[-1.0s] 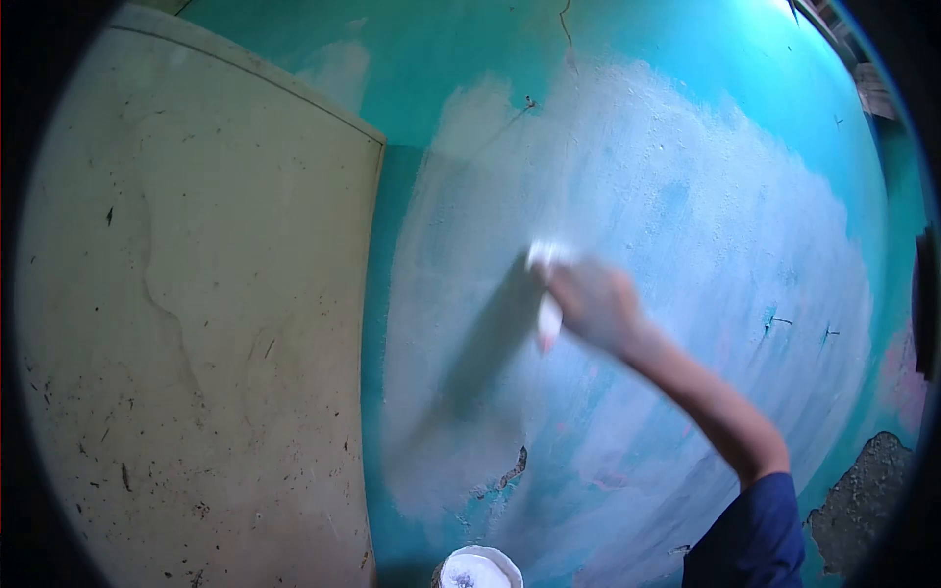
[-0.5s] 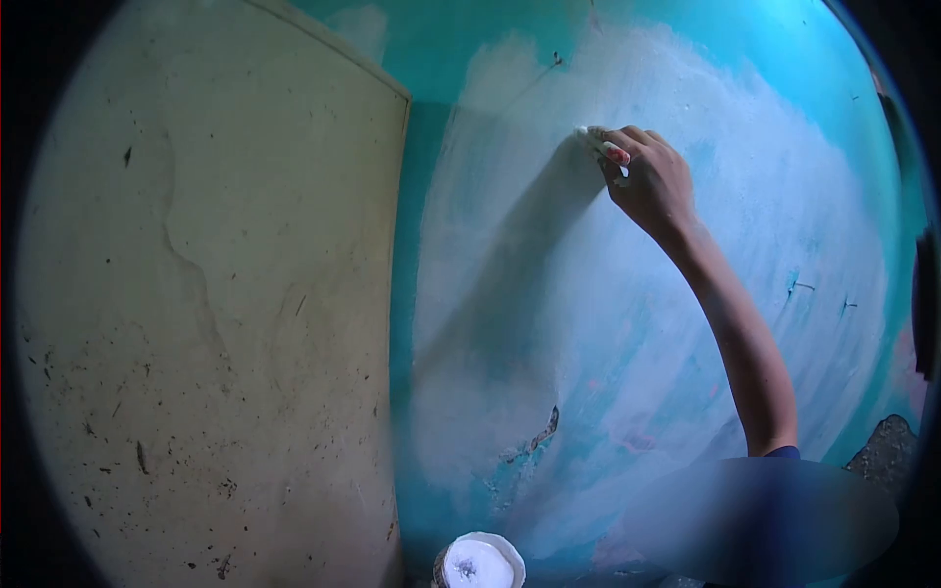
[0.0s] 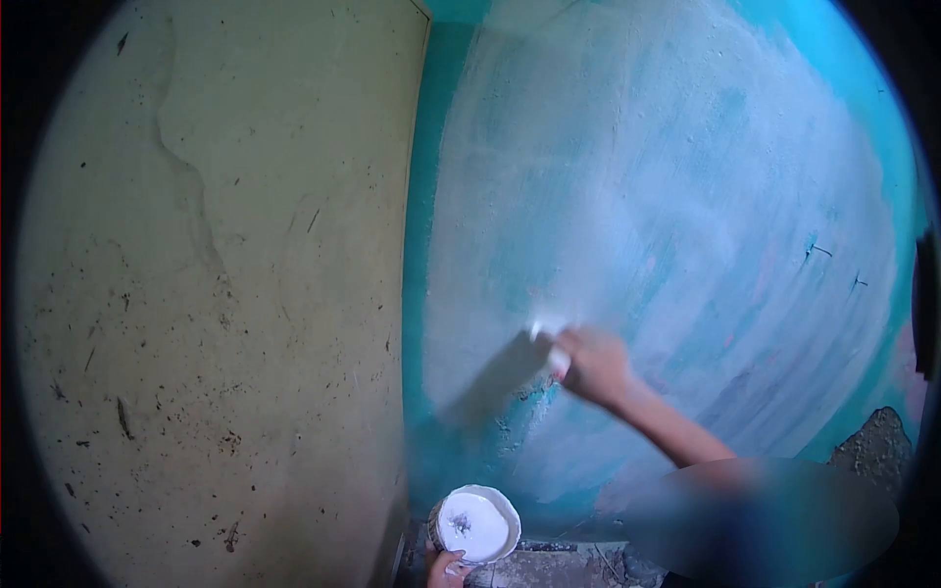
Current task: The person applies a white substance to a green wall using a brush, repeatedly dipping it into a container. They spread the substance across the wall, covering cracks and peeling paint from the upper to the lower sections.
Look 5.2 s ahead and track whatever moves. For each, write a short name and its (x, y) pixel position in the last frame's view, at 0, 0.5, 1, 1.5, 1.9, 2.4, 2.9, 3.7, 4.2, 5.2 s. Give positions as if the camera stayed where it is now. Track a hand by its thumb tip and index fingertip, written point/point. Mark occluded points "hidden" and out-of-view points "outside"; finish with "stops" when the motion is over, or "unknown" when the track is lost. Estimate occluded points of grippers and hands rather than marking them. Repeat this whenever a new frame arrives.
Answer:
white paintbrush with red tip: (553, 344) (537, 375) (563, 307) (503, 441) (541, 485) (534, 509) (569, 490) (548, 473) (512, 461) (542, 407)
small white paint bucket: (475, 526) (473, 531) (475, 536) (466, 539) (461, 525) (479, 513) (505, 520) (458, 539) (447, 553) (438, 565)
left hand: (462, 557)/(458, 546) (454, 562)/(449, 540) (456, 563)/(455, 544) (451, 568)/(441, 545) (448, 553)/(437, 532) (473, 547)/(450, 521) (513, 550)/(482, 529) (454, 572)/(428, 547) (440, 584)/(418, 559) outside/(413, 571)
right hand: (563, 349)/(551, 334) (548, 376)/(533, 353) (567, 326)/(554, 294) (508, 446)/(499, 428) (536, 479)/(536, 471) (524, 515)/(528, 497) (563, 488)/(563, 475) (546, 474)/(545, 458) (516, 463)/(508, 449) (541, 422)/(533, 397)

